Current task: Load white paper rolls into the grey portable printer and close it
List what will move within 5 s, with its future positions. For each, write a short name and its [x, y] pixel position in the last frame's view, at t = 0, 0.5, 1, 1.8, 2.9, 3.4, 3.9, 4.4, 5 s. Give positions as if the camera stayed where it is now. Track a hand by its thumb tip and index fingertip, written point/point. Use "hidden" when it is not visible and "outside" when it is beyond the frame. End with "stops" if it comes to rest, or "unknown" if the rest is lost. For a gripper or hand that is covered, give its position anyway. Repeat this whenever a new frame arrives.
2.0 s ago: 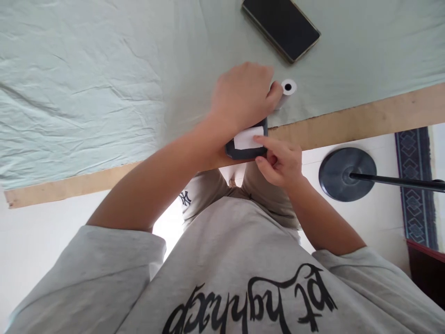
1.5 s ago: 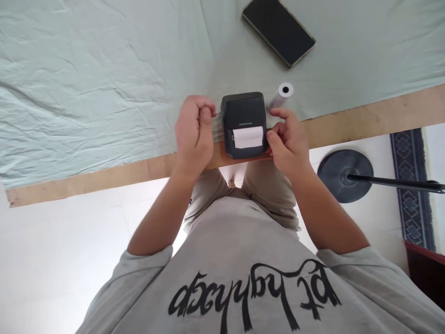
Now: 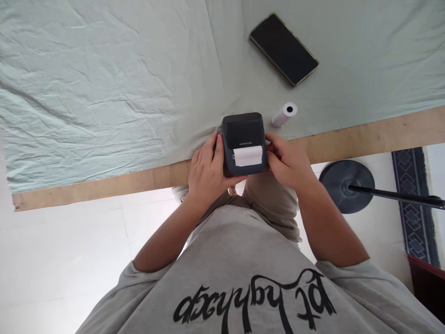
white paper roll with wide black core: [248, 156] [249, 158] [250, 154] [249, 158] [248, 147] [245, 140] [295, 118] [312, 116] [329, 115]
left hand: [249, 175]/[223, 134] [247, 175]/[226, 135] [249, 175]/[224, 133] [249, 176]/[223, 135] [247, 169]/[222, 136] [247, 168]/[222, 135] [240, 175]/[223, 137] [244, 173]/[223, 136] [244, 171]/[223, 136]
right hand: [268, 154]/[255, 138] [268, 158]/[253, 141] [267, 159]/[256, 140] [268, 163]/[251, 137] [259, 129]/[264, 103] [251, 135]/[245, 130] [284, 124]/[277, 100] unknown

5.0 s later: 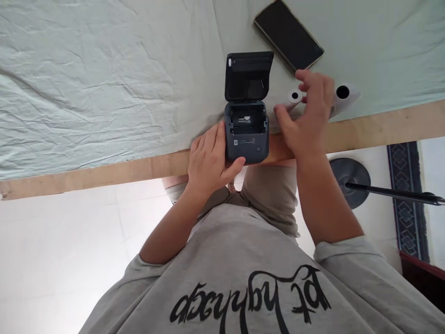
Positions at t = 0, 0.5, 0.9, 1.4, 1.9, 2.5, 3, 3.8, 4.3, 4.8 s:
white paper roll with narrow core: [292, 99] [270, 105] [251, 110] [243, 122] [247, 131] [249, 142] stops
left hand: [247, 158]/[224, 122] [247, 158]/[225, 123] [247, 159]/[224, 122] [242, 155]/[225, 122] [243, 143]/[225, 117] [244, 146]/[227, 116] [251, 154]/[238, 120] stops

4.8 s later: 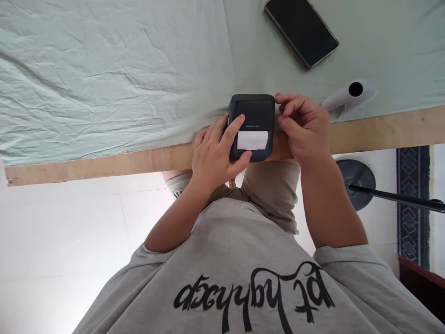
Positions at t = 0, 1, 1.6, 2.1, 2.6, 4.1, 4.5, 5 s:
white paper roll with narrow core: [252, 140] [252, 140] [252, 140] [252, 140] [252, 141] [254, 135] [254, 123] [253, 125]
left hand: [251, 151]/[240, 117] [250, 152]/[241, 117] [255, 162]/[228, 118] [254, 162]/[229, 120] [247, 163]/[232, 117] [252, 158]/[228, 116] stops
right hand: [275, 118]/[279, 120] [277, 117]/[280, 125] [269, 121]/[267, 97] [267, 122]/[270, 97] [267, 128]/[272, 96] [268, 121]/[283, 90] [267, 91]/[282, 94] [251, 124]/[250, 109]

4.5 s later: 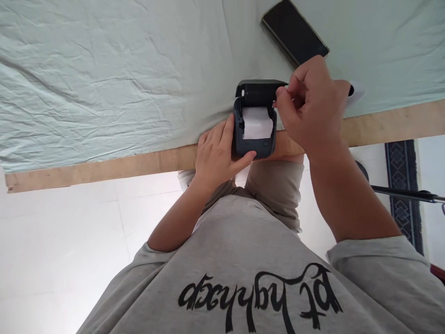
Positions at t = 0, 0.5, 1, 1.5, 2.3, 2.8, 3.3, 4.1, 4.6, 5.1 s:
white paper roll with wide black core: [354, 93] [354, 93] [354, 93] [354, 93] [340, 95] [346, 91] [293, 104] [259, 105] [254, 122] [258, 124]
white paper roll with narrow core: [257, 122] [255, 124] [281, 94] [308, 99] [302, 94] stops
left hand: [256, 153]/[231, 116] [257, 153]/[231, 116] [239, 145]/[234, 116] [243, 144]/[233, 116] [245, 145]/[233, 116] [247, 144]/[233, 116] [248, 143]/[232, 116] [249, 144]/[232, 116] [248, 143]/[233, 116] [246, 116]/[237, 91]
right hand: [269, 92]/[283, 94] [253, 123]/[252, 110] [283, 102]/[284, 78] [285, 105]/[294, 100] [319, 105]/[355, 72] [330, 107]/[362, 78] [297, 117]/[290, 91] [258, 113]/[252, 103] [258, 136]/[252, 134] [258, 145]/[249, 141]

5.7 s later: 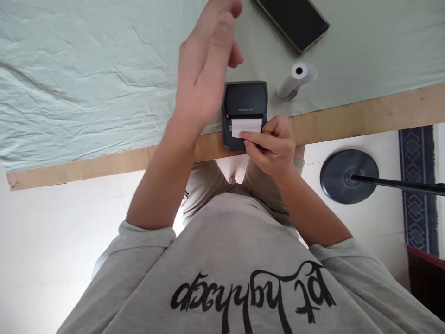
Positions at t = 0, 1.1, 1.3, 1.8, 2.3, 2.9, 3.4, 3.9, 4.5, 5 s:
grey portable printer: [245, 116] [246, 127] [244, 126] [246, 125] [246, 126] [246, 126] [247, 124] [244, 110] [243, 114] [242, 113]
left hand: [222, 23]/[245, 21] [282, 78]/[263, 95] [281, 79]/[263, 94] [275, 74]/[264, 84] [273, 73]/[264, 81] [271, 74]/[263, 82] [272, 77]/[264, 80] unknown
right hand: [247, 137]/[238, 136] [248, 139]/[248, 137] [260, 134]/[270, 136] [266, 127]/[266, 131] [270, 130]/[265, 135] [266, 134]/[266, 141] [265, 131]/[267, 141] [270, 119]/[263, 133] [251, 132]/[260, 130] [259, 119]/[264, 103]

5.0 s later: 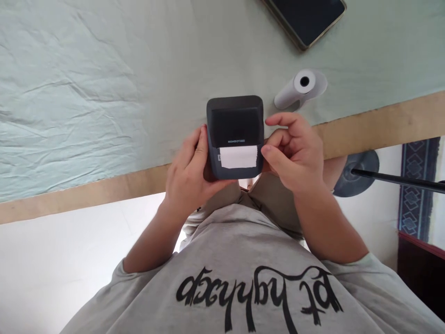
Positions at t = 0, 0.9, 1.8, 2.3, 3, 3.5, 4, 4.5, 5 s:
grey portable printer: [236, 137] [238, 138] [232, 139] [222, 142] [231, 138] [232, 138] [232, 137] [226, 138] [226, 138]
white paper roll with wide black core: [238, 157] [240, 156] [242, 135] [294, 111] [374, 75] [371, 89] stops
white paper roll with narrow core: [298, 89] [298, 89] [298, 89] [298, 89] [298, 89] [298, 89] [308, 92] [239, 110] [235, 117]
left hand: [239, 180]/[214, 121] [239, 179]/[214, 126] [234, 178]/[212, 127] [200, 192]/[206, 128] [213, 187]/[211, 125] [214, 183]/[212, 124] stops
right hand: [256, 146]/[262, 124] [250, 148]/[259, 110] [250, 129]/[238, 117] unknown

